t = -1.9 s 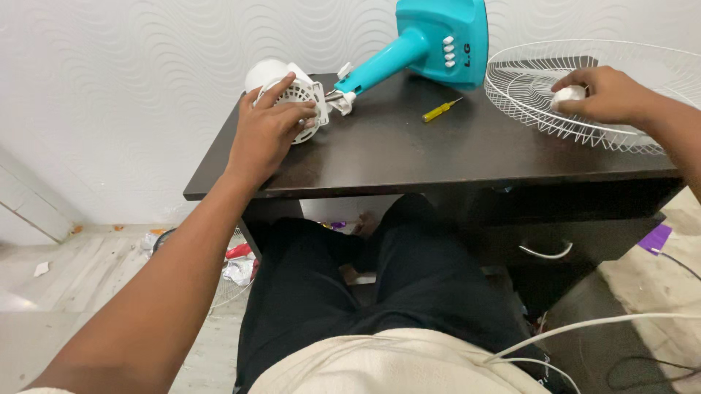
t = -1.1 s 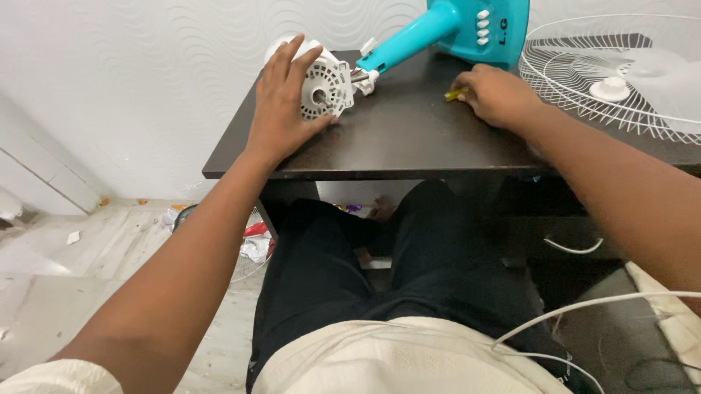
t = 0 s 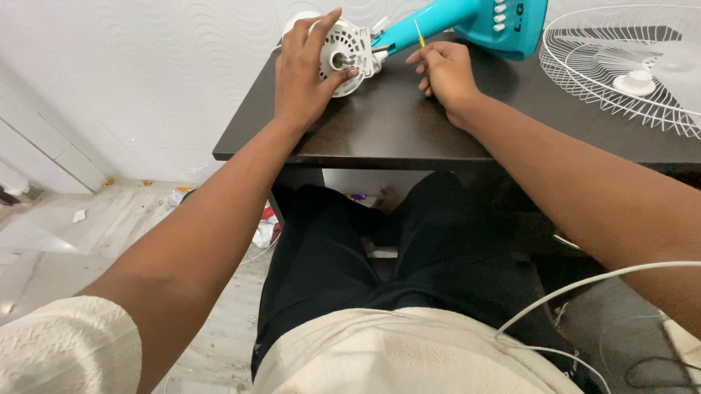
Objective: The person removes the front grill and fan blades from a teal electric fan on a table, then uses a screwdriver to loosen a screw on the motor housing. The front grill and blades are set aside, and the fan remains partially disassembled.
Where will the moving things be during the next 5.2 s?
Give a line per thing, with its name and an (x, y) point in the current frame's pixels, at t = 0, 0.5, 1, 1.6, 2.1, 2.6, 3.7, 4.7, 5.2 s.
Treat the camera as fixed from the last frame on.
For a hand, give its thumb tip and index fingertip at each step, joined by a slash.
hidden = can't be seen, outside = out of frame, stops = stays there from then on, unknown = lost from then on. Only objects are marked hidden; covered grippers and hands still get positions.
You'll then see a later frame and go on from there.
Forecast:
yellow screwdriver: (422, 42) (420, 48) (414, 29) (419, 13) (418, 41) (380, 63) (388, 65) (384, 60) (389, 59)
teal fan body with white motor housing: (414, 30) (416, 28) (412, 25) (416, 26) (412, 29) (420, 23) (420, 15) stops
right hand: (427, 55)/(411, 63) (409, 62)/(406, 64) (401, 58)/(403, 43) (411, 51)/(406, 21) (412, 46)/(414, 28) (383, 65)/(380, 77) (378, 71)/(380, 66) (383, 63)/(384, 64) (384, 58)/(385, 60)

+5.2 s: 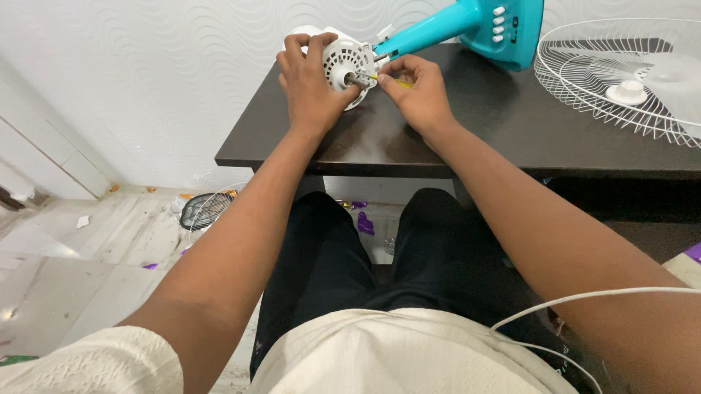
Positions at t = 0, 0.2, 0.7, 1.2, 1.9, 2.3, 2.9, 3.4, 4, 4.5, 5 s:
right hand: (381, 77)/(382, 78) (385, 72)/(385, 74) (382, 77)/(384, 79) (381, 79)/(383, 81) (373, 81)/(382, 89) (373, 86)/(378, 81) (375, 95)/(373, 82) (370, 79)/(376, 76) (372, 94)/(372, 84) (372, 87)/(377, 83) (374, 96)/(373, 82)

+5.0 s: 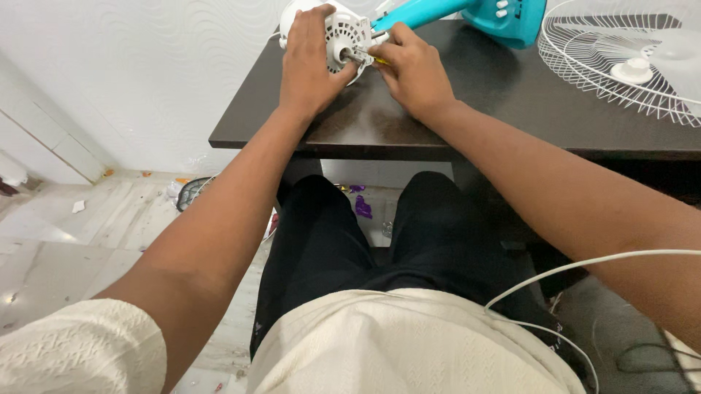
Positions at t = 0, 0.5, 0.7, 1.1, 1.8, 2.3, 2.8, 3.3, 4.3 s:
yellow screwdriver: (378, 59) (378, 57) (377, 57) (385, 56) stops
left hand: (355, 61)/(330, 8) (363, 65)/(349, 46) (366, 61)/(354, 54) (349, 29)/(343, 54) (380, 45)/(385, 58) (382, 46)/(387, 56) (382, 44)/(391, 51) (388, 41)/(395, 50) (383, 49)/(391, 52)
right hand: (374, 67)/(374, 51) (374, 61)/(376, 53) (376, 65)/(373, 49) (380, 58)/(384, 50) (390, 72)/(383, 35) (401, 45)/(407, 61) (397, 62)/(401, 48) (406, 57)/(405, 46) (405, 58)/(410, 51)

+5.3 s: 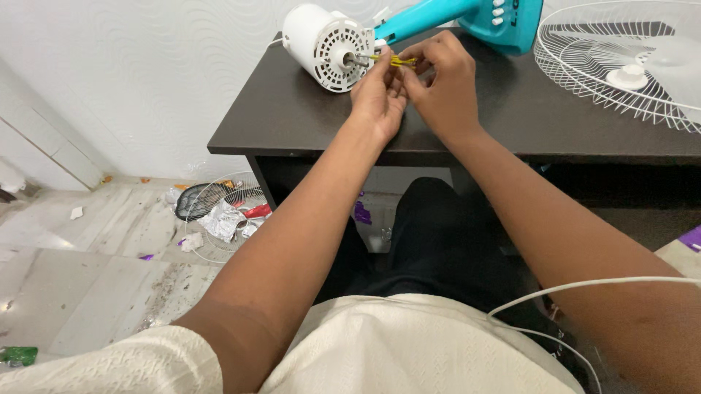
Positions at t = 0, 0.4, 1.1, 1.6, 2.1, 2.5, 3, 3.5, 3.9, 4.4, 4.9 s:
right hand: (406, 68)/(406, 55) (407, 65)/(408, 57) (406, 57)/(414, 54) (407, 63)/(411, 58) (396, 63)/(406, 59) (402, 60)/(407, 54) (402, 63)/(408, 53) (401, 62)/(407, 51) (404, 62)/(408, 51) (403, 61)/(409, 50) (403, 53)/(410, 50)

